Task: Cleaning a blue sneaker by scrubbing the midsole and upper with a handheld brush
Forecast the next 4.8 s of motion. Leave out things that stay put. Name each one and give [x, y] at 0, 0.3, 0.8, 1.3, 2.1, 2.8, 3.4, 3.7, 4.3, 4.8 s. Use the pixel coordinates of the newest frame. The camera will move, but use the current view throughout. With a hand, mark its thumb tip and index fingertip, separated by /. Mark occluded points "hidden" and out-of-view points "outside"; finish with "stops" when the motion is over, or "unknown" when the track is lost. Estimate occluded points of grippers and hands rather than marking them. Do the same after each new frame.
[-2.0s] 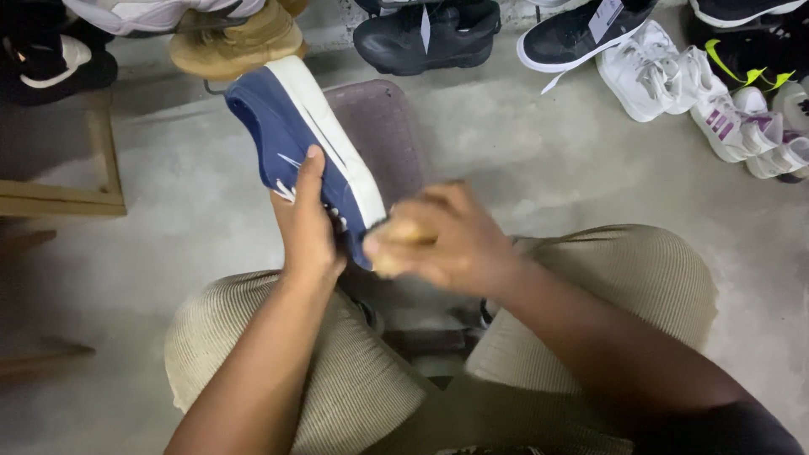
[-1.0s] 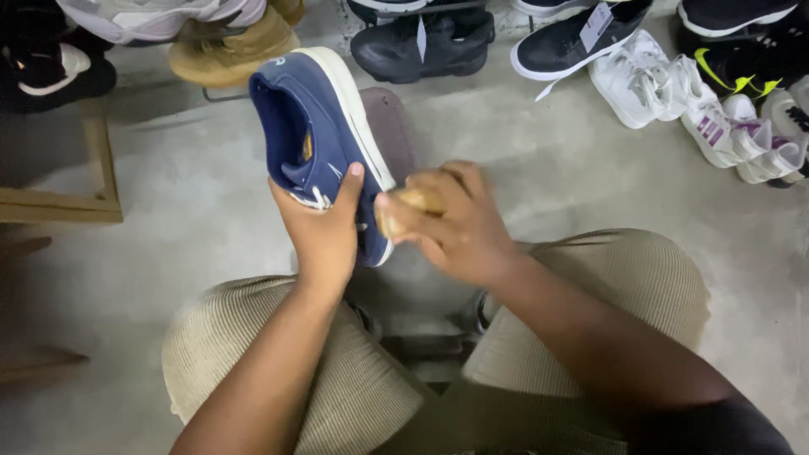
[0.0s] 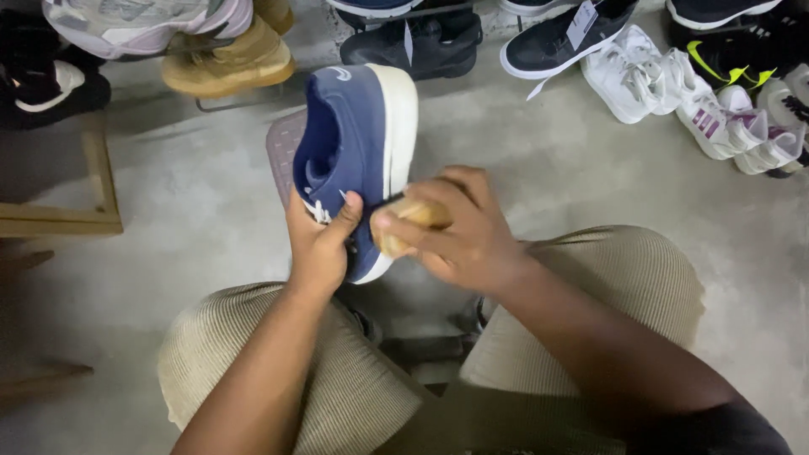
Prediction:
blue sneaker with white sole: [360, 167] [362, 173] [409, 199] [410, 197] [423, 237] [359, 207] [358, 204] [359, 201] [370, 216] [377, 218]
wooden shoe brush with black bristles: [408, 220] [428, 191] [477, 149] [470, 160] [442, 164] [399, 203] [388, 226] [392, 223] [407, 200] [411, 180]
left hand: [361, 193]/[332, 161] [358, 191]/[333, 159] [395, 230]/[377, 183] [345, 214]/[319, 166] [375, 197]/[399, 251] [311, 182]/[355, 173] [308, 185]/[351, 182] [317, 192]/[351, 179] [326, 203]/[340, 183] [340, 217]/[332, 192]
right hand: [397, 250]/[381, 223] [415, 210]/[411, 183] [467, 167]/[455, 108] [446, 170]/[453, 137] [423, 177]/[434, 154] [393, 229]/[383, 195] [379, 254]/[366, 240] [385, 250]/[371, 247] [398, 223]/[383, 209] [410, 206]/[429, 135]

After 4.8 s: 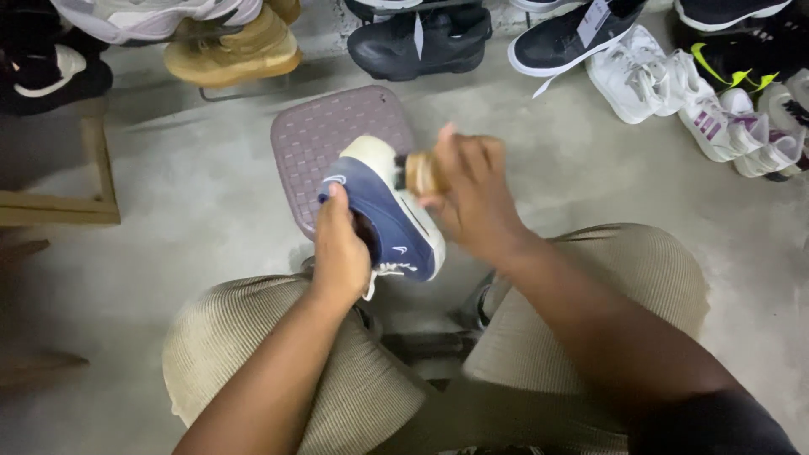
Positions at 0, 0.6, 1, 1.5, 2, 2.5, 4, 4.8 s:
blue sneaker with white sole: [384, 212] [374, 205] [382, 214] [378, 212] [388, 230] [392, 220] [385, 218] [379, 217]
wooden shoe brush with black bristles: [422, 174] [406, 215] [423, 185] [412, 203] [407, 205] [428, 177] [423, 186] [416, 183]
left hand: [347, 210]/[339, 186] [342, 199]/[352, 180] [353, 207]/[344, 182] [357, 195]/[352, 170] [355, 211]/[369, 185] [344, 215]/[377, 219] [342, 187]/[378, 178] [332, 177]/[369, 162]
right hand: [421, 201]/[442, 129] [403, 236]/[390, 221] [412, 211]/[396, 183] [399, 223]/[386, 211] [397, 226]/[377, 209] [422, 195]/[404, 171] [418, 204]/[394, 183] [407, 203]/[389, 180]

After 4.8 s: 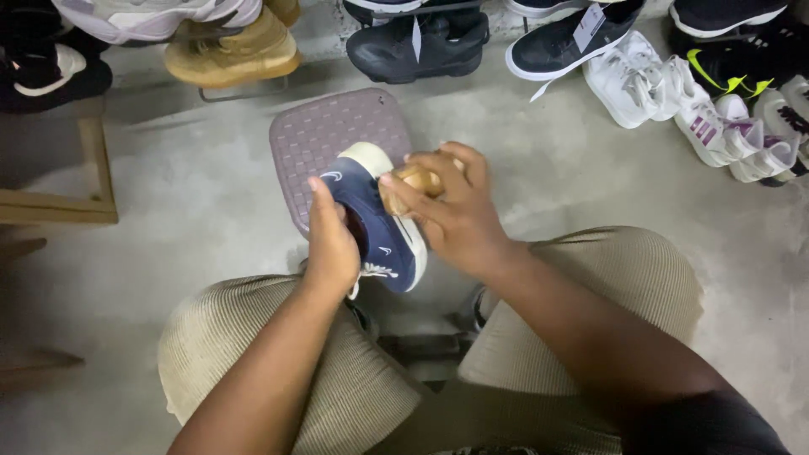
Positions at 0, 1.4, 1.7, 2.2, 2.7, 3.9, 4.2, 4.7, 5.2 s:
blue sneaker with white sole: [377, 217] [365, 216] [372, 222] [370, 218] [368, 214] [369, 216] [360, 212] [362, 217] [372, 224]
wooden shoe brush with black bristles: [413, 185] [403, 203] [402, 194] [409, 184] [411, 189] [403, 204] [389, 227] [391, 216] [408, 188]
left hand: [330, 178]/[368, 163] [323, 168]/[373, 164] [334, 172]/[378, 167] [326, 169]/[368, 154] [317, 180]/[365, 154] [329, 176]/[361, 161] [320, 172]/[359, 150] [319, 159]/[354, 151] [313, 184]/[367, 154]
right hand: [405, 204]/[387, 181] [395, 229]/[379, 210] [394, 214]/[378, 191] [400, 204]/[391, 178] [400, 212]/[387, 186] [399, 230]/[379, 205] [383, 255]/[362, 236] [388, 244]/[365, 218] [407, 201]/[383, 191]

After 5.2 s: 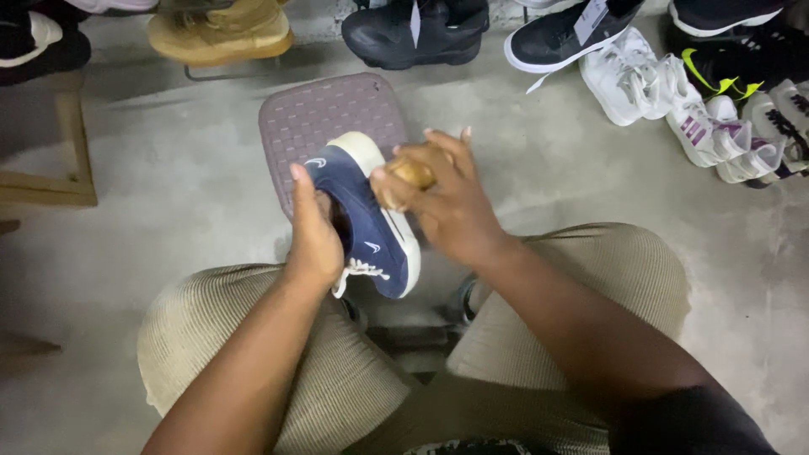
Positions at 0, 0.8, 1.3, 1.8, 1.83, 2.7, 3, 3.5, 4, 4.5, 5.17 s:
blue sneaker with white sole: [367, 215] [379, 216] [384, 210] [376, 204] [376, 203] [378, 205] [378, 205] [374, 203] [370, 205] [364, 213] [357, 206]
wooden shoe brush with black bristles: [404, 178] [418, 169] [426, 166] [424, 168] [418, 177] [433, 166] [443, 154] [419, 180] [415, 175] [422, 162] [399, 194]
left hand: [306, 171]/[362, 141] [342, 195]/[377, 173] [343, 199]/[386, 181] [324, 169]/[377, 180] [327, 170]/[376, 186] [340, 177]/[354, 222] [341, 176]/[354, 220] [346, 178]/[360, 215] [333, 168]/[359, 186] [318, 162]/[349, 184] [307, 153]/[337, 178]
right hand: [403, 192]/[378, 180] [417, 181]/[390, 168] [421, 178]/[401, 152] [411, 175]/[397, 157] [407, 184]/[390, 168] [419, 188]/[404, 154] [434, 181]/[420, 132] [406, 204]/[385, 176] [404, 190]/[383, 174] [424, 169]/[396, 156] [387, 212]/[361, 211]

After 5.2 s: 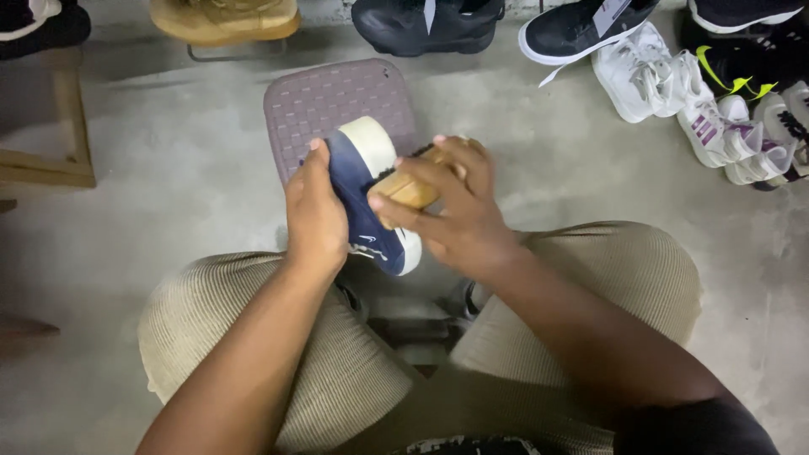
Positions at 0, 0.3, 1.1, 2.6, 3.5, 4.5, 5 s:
blue sneaker with white sole: [368, 196] [362, 193] [350, 183] [346, 172] [377, 183] [370, 181] [390, 195]
wooden shoe brush with black bristles: [412, 185] [419, 169] [416, 173] [402, 187] [418, 173] [449, 167] [447, 175]
left hand: [318, 139]/[348, 166] [311, 138]/[345, 158] [282, 130]/[317, 149] [281, 124]/[324, 121] [321, 143]/[379, 125] [303, 116]/[350, 126] [367, 126]/[394, 149]
right hand: [399, 203]/[373, 201] [409, 189]/[385, 180] [412, 187]/[385, 179] [391, 220]/[368, 209] [411, 189]/[386, 189] [432, 165]/[431, 138] [404, 201]/[422, 133]

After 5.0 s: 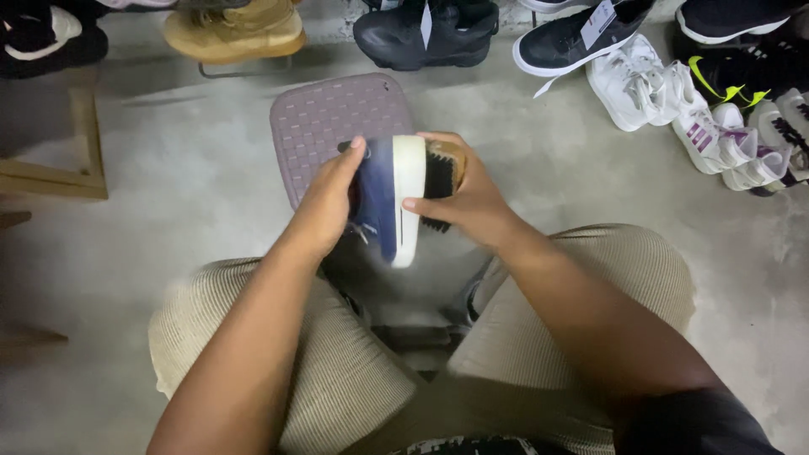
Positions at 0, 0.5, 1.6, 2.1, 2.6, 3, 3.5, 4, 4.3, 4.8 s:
blue sneaker with white sole: [388, 200] [393, 165] [359, 165] [351, 163] [352, 166] [352, 165] [334, 163] [329, 139] [310, 134] [314, 126]
wooden shoe brush with black bristles: [442, 181] [448, 180] [409, 185] [418, 163] [421, 167] [424, 164] [403, 185] [414, 178] [424, 173] [413, 180]
left hand: [365, 134]/[392, 156] [352, 154]/[422, 186] [379, 168]/[398, 170] [374, 156]/[400, 164] [379, 162]/[404, 176] [381, 170]/[398, 177] [385, 171]/[382, 178] [397, 162]/[387, 166] [390, 152]/[382, 166] [383, 160]/[370, 158]
right hand: [401, 205]/[418, 141] [394, 204]/[433, 138] [400, 222]/[383, 206] [416, 184]/[397, 173] [421, 186]/[401, 178] [425, 181]/[401, 169] [410, 201]/[379, 192] [419, 196]/[398, 174] [423, 191]/[410, 161] [417, 206]/[396, 181]

